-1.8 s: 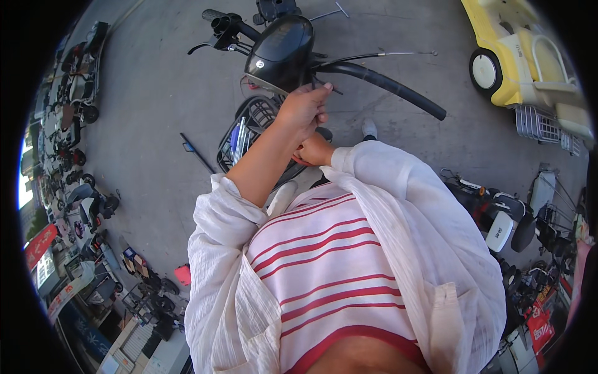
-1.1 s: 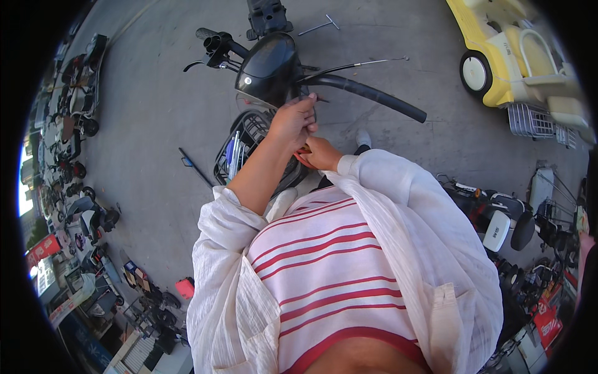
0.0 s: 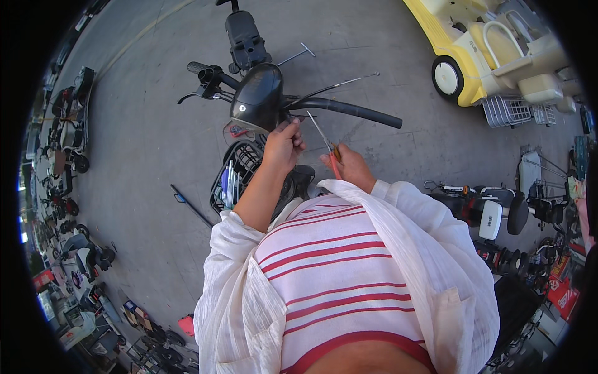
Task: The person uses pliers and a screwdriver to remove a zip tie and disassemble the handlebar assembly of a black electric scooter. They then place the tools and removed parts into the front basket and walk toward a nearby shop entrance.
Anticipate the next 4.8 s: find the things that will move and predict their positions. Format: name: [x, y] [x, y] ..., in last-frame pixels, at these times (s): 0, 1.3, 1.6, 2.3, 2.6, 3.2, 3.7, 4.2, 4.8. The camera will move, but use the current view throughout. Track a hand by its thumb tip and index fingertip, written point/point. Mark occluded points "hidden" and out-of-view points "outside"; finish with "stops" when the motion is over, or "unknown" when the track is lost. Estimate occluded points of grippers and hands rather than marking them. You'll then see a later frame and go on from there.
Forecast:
scissors with red and yellow handles: [330, 148] [334, 162] [334, 142] [330, 142] [321, 140] [317, 144] [317, 141] [314, 136] [313, 132]
left hand: [297, 119]/[300, 123] [296, 115]/[298, 110] [302, 118]/[299, 112] [303, 122]/[302, 118] [303, 119]/[299, 117] [298, 121]/[296, 116] [297, 123]/[298, 121] stops
right hand: [320, 157]/[337, 160] [330, 173]/[344, 173] [329, 160]/[349, 146] [328, 150]/[338, 165] [315, 147]/[327, 159] [311, 152]/[325, 157] [312, 156]/[329, 151] [311, 154]/[331, 143] [310, 150]/[329, 136]

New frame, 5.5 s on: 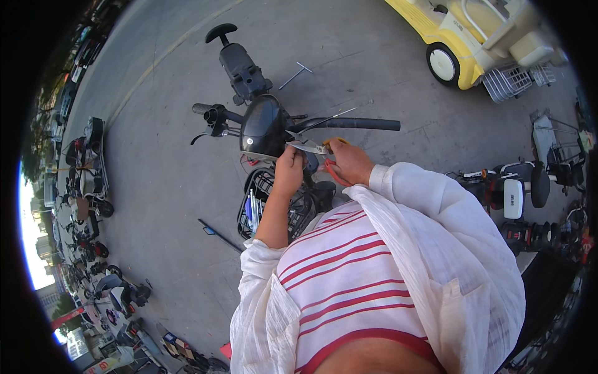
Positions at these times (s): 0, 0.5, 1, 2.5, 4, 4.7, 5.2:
scissors with red and yellow handles: [318, 150] [317, 149] [318, 153] [358, 158] [377, 159] [405, 157] [401, 167]
black ring-shaped switch housing with wire: hidden hidden hidden hidden [356, 232] [404, 200] [400, 200]
left hand: [300, 150]/[304, 148] [315, 150]/[307, 147] [316, 151]/[308, 150] [305, 161]/[294, 143] [372, 227]/[347, 211] [404, 199]/[395, 186] [382, 195]/[381, 191]
right hand: [321, 169]/[333, 148] [319, 169]/[333, 154] [321, 170]/[334, 158] [359, 175]/[363, 167] [379, 196]/[373, 184] [406, 183]/[405, 177] [416, 188]/[407, 159]

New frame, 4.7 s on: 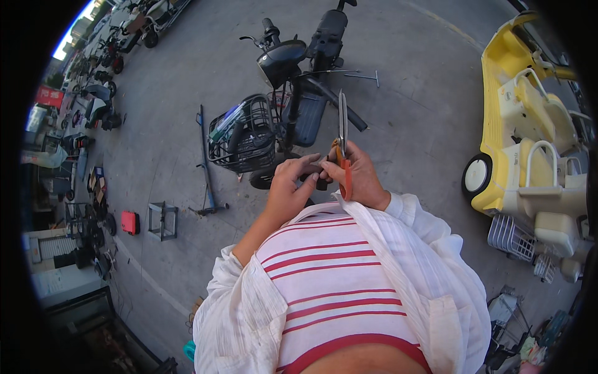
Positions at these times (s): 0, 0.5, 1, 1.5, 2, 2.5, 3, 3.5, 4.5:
scissors with red and yellow handles: [343, 145] [340, 159] [328, 169] [325, 168] [323, 168] [320, 170] [319, 173] [316, 176] [313, 180]
black ring-shaped switch housing with wire: [316, 180] [315, 181] [305, 195] [304, 193] [305, 192] [300, 194] [302, 201] [303, 203] [293, 204]
left hand: [316, 179]/[319, 162] [305, 161]/[309, 160] [304, 167]/[305, 163] [304, 165]/[303, 160] [300, 166]/[302, 162] [298, 169]/[301, 168] [309, 175]/[304, 174] [310, 176]/[301, 176] [286, 177]/[289, 177]
right hand: [325, 163]/[331, 160] [335, 184]/[352, 162] [326, 193]/[341, 170] [322, 193]/[339, 170] [319, 193]/[335, 166] [317, 196]/[335, 168] [317, 196]/[333, 175] [313, 197]/[327, 181] [310, 204]/[325, 182]

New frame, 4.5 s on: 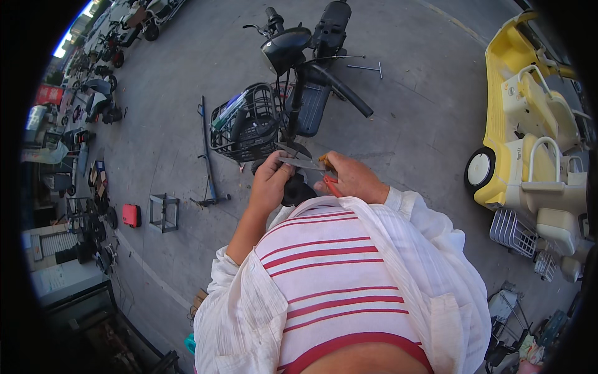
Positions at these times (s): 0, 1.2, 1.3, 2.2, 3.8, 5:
scissors with red and yellow handles: [318, 165] [316, 164] [315, 164] [329, 163] [317, 126] [305, 121]
black ring-shaped switch housing with wire: [297, 190] [305, 189] [304, 189] [297, 184] [293, 111] [287, 110]
left hand: [290, 162]/[294, 162] [308, 164]/[301, 162] [308, 164]/[301, 162] [284, 154]/[292, 154] [298, 80]/[302, 85] [296, 82]/[304, 84]
right hand: [315, 190]/[329, 168] [311, 186]/[325, 169] [310, 186]/[324, 169] [317, 171]/[333, 164] [306, 135]/[324, 146] [292, 129]/[310, 140]

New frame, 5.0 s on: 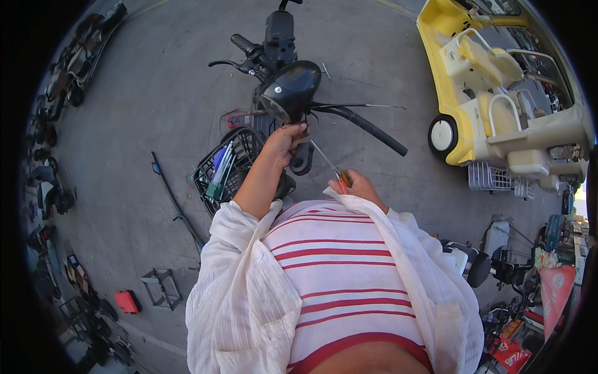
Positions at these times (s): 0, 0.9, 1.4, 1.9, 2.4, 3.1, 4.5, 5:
scissors with red and yellow handles: [335, 169] [342, 166] [338, 165] [325, 168] [289, 171] [269, 171] [256, 170] [255, 168]
black ring-shaped switch housing with wire: [301, 159] [296, 169] [285, 157] [245, 180] [230, 199] [226, 208] [247, 209] hidden
left hand: [303, 125]/[309, 125] [289, 144]/[298, 142] [276, 142]/[284, 139] [220, 164]/[226, 156] [203, 189]/[208, 179] [202, 203]/[205, 192] [230, 193]/[236, 187] [268, 200]/[271, 198]
right hand: [329, 184]/[343, 186] [333, 179]/[343, 179] [331, 177]/[343, 176] [329, 182]/[335, 171] [304, 183]/[307, 174] [276, 188]/[284, 179] [260, 178]/[263, 185] [260, 179]/[261, 184]

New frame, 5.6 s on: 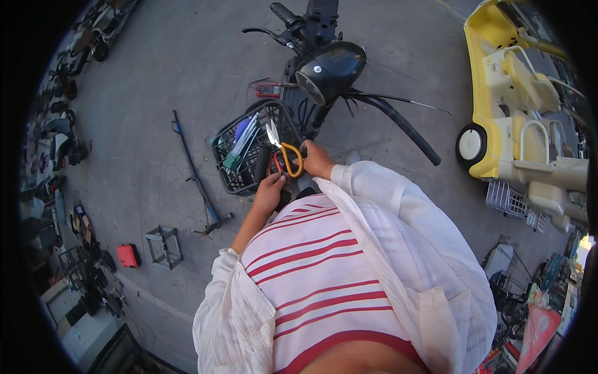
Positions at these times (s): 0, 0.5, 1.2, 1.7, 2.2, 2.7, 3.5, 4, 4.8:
black brake lever assembly: [304, 151] [306, 151] [331, 145] [335, 136] [329, 136] [326, 138] [312, 146] [310, 146] [282, 153]
left hand: [284, 176]/[290, 177] [284, 175]/[290, 175] [288, 174]/[295, 173] [290, 174]/[295, 173] [286, 174]/[290, 174] [285, 175]/[288, 174] [295, 166]/[301, 157] [297, 168]/[303, 157] [234, 171]/[237, 164]
right hand: [295, 161]/[303, 151] [298, 158]/[306, 151] [331, 147]/[334, 140] [341, 139]/[342, 132] [336, 139]/[336, 131] [334, 141]/[333, 132] [325, 147]/[321, 137] [322, 148]/[318, 139] [291, 148]/[288, 149]

